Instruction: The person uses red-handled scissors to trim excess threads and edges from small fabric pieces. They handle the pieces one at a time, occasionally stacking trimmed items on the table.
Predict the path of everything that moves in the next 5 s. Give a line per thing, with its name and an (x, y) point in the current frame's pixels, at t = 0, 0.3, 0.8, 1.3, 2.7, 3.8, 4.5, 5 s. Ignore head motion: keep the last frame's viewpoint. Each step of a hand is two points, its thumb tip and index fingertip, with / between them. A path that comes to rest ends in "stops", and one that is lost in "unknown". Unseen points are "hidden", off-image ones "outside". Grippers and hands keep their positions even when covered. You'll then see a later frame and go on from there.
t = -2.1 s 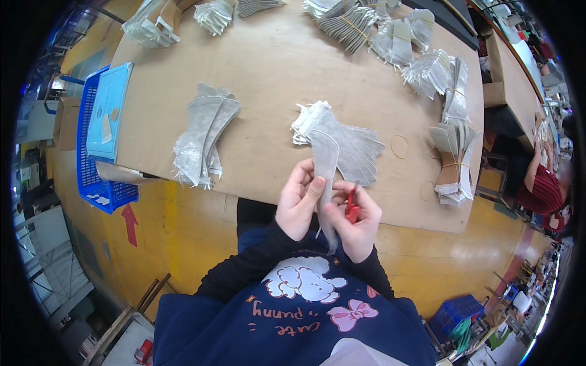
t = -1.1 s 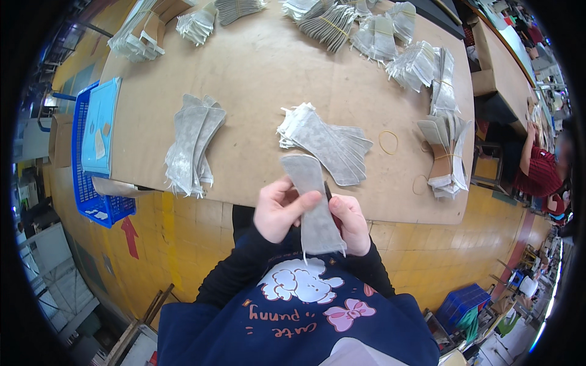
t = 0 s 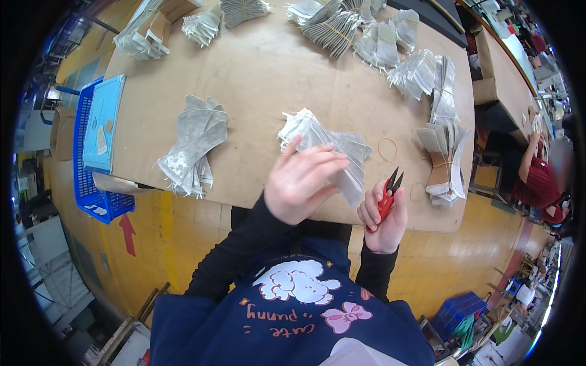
red-handled thread snips: (387, 199) (376, 197) (334, 195) (339, 194) (396, 182) (357, 198) (382, 199) (379, 205)
grey and tan fabric piece: (330, 167) (295, 166) (310, 191) (310, 196) (289, 181) (299, 180) (191, 146) (193, 148)
left hand: (329, 187)/(337, 161) (263, 154)/(307, 134) (290, 165)/(328, 165) (295, 173)/(328, 181) (268, 151)/(304, 146) (294, 177)/(289, 145) (193, 143)/(190, 112) (323, 172)/(341, 157)
right hand: (404, 185)/(380, 199) (393, 186)/(362, 188) (328, 200)/(328, 179) (324, 201)/(320, 182) (383, 186)/(399, 164) (341, 207)/(351, 179) (377, 201)/(381, 175) (375, 208)/(378, 179)

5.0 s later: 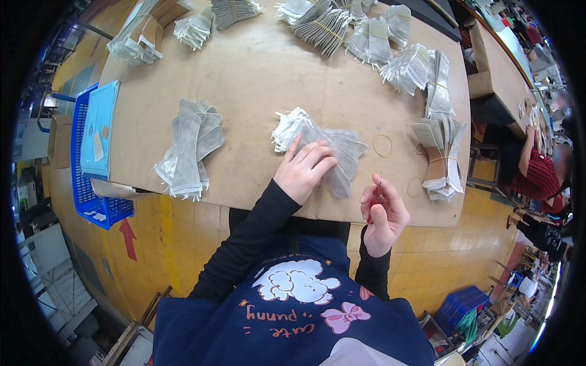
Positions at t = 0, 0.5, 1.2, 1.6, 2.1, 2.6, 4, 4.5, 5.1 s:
red-handled thread snips: (375, 202) (374, 197) (338, 190) (340, 191) (348, 193) (332, 198) (394, 184) stops
grey and tan fabric piece: (322, 160) (263, 162) (305, 204) (306, 204) (306, 204) (300, 214) (187, 147) stops
left hand: (319, 171)/(335, 155) (232, 163)/(279, 136) (293, 176)/(323, 185) (301, 182)/(326, 186) (302, 181)/(325, 176) (278, 165)/(320, 188) (195, 168)/(185, 135) (316, 176)/(328, 155) (319, 173)/(339, 152)
right hand: (371, 205)/(373, 176) (374, 201)/(372, 171) (330, 195)/(324, 176) (325, 201)/(316, 181) (342, 195)/(341, 180) (323, 209)/(315, 193) (376, 181)/(392, 162) stops

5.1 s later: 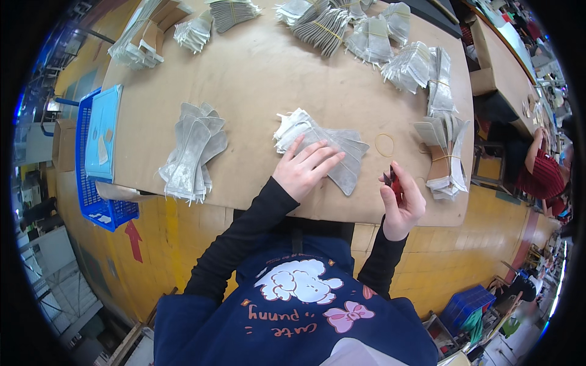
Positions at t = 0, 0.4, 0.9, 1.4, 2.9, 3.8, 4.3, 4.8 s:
red-handled thread snips: (393, 184) (400, 183) (385, 184) (342, 186) (341, 202) (378, 180) (381, 179) (398, 198)
grey and tan fabric piece: (323, 156) (325, 151) (317, 166) (325, 187) (313, 202) (264, 179) (195, 153) (199, 165)
left hand: (321, 173)/(340, 152) (316, 162)/(333, 149) (317, 181)/(325, 151) (323, 207)/(328, 168) (311, 214)/(325, 184) (260, 183)/(269, 162) (193, 160)/(180, 155) (326, 158)/(345, 138)
right hand: (378, 185)/(393, 164) (384, 183)/(398, 163) (370, 187)/(383, 164) (334, 190)/(337, 167) (332, 204)/(327, 188) (368, 178)/(376, 155) (369, 181)/(374, 159) (394, 190)/(399, 166)

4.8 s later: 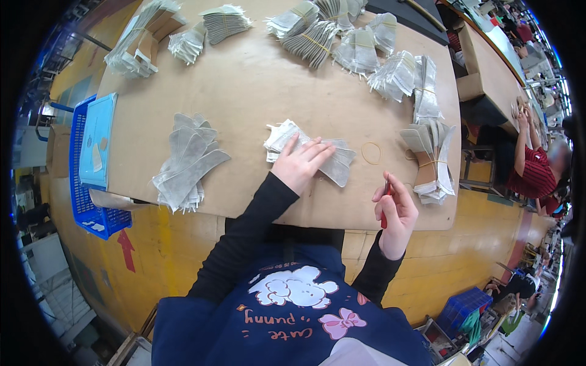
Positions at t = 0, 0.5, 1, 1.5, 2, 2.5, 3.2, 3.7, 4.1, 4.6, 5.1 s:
red-handled thread snips: (385, 203) (365, 202) (330, 197) (335, 202) (336, 204) (334, 209) (329, 212) (321, 222) (311, 225) (393, 194) (387, 195)
grey and tan fabric piece: (313, 156) (271, 162) (308, 203) (303, 218) (306, 220) (306, 220) (296, 207) (292, 210) (289, 215) (256, 206) (215, 182)
left hand: (314, 167)/(333, 147) (244, 149)/(278, 139) (307, 206)/(325, 185) (305, 228)/(327, 206) (310, 230)/(330, 207) (306, 229)/(328, 206) (295, 218)/(314, 207) (296, 216)/(309, 206) (293, 221)/(306, 210) (248, 208)/(267, 183) (225, 176)/(223, 139)
right hand: (381, 196)/(385, 173) (361, 197)/(358, 173) (325, 202)/(322, 183) (323, 213)/(314, 200) (322, 216)/(316, 200) (325, 218)/(312, 204) (314, 220)/(315, 190) (308, 210)/(300, 200) (306, 216)/(297, 203) (391, 173)/(384, 180) (378, 179)/(381, 177)

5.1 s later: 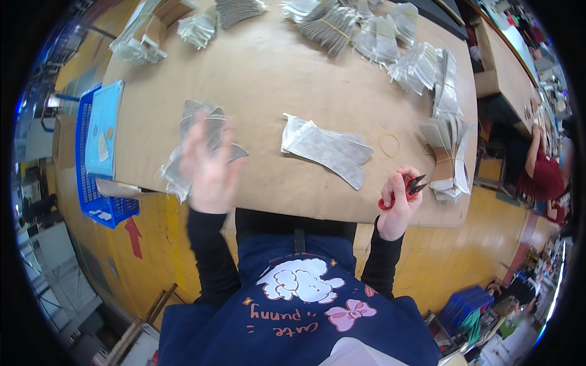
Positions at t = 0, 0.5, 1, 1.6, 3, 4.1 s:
red-handled thread snips: (405, 190) (410, 197) (383, 191) (346, 195) (336, 204) (382, 200)
grey and tan fabric piece: (229, 172) (197, 152) stops
grey and tan fabric piece: (328, 152) (318, 163) (324, 188) (325, 200) (312, 211) (292, 187)
left hand: (237, 165)/(236, 126) (334, 177)/(350, 154) (313, 171)/(347, 165) (322, 191)/(342, 189) (317, 203)/(332, 197) (283, 172)/(310, 165)
right hand: (397, 173)/(399, 171) (411, 179)/(413, 175) (365, 193)/(378, 168) (336, 200)/(339, 177) (331, 206)/(324, 188) (392, 185)/(381, 162)

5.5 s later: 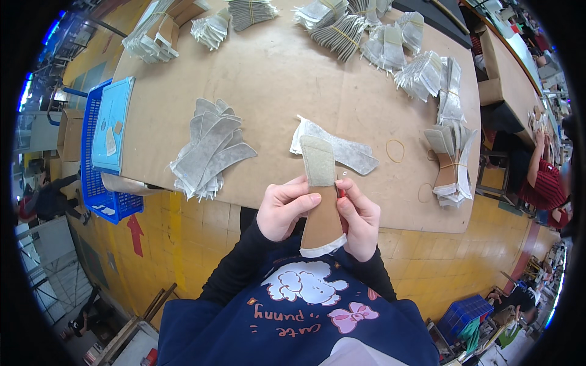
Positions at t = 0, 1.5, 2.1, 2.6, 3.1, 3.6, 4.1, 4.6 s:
red-handled thread snips: (342, 199) (351, 175) (390, 163) (419, 154) (333, 180) (326, 179) (338, 177) (337, 177)
grey and tan fabric piece: (322, 198) (320, 166) (338, 162) (311, 169) (290, 169) (293, 169) (301, 175) (309, 171)
left hand: (312, 196)/(327, 187) (320, 159)/(322, 165) (334, 156)/(337, 159) (313, 155)/(315, 167) (285, 161)/(288, 162) (290, 164)/(293, 166) (294, 169)/(300, 165) (305, 162)/(312, 161)
right hand: (336, 198)/(333, 178) (339, 176)/(341, 144) (362, 157)/(348, 136) (412, 140)/(415, 121) (318, 179)/(320, 142) (313, 174)/(315, 142) (329, 180)/(325, 144) (323, 168)/(319, 149)

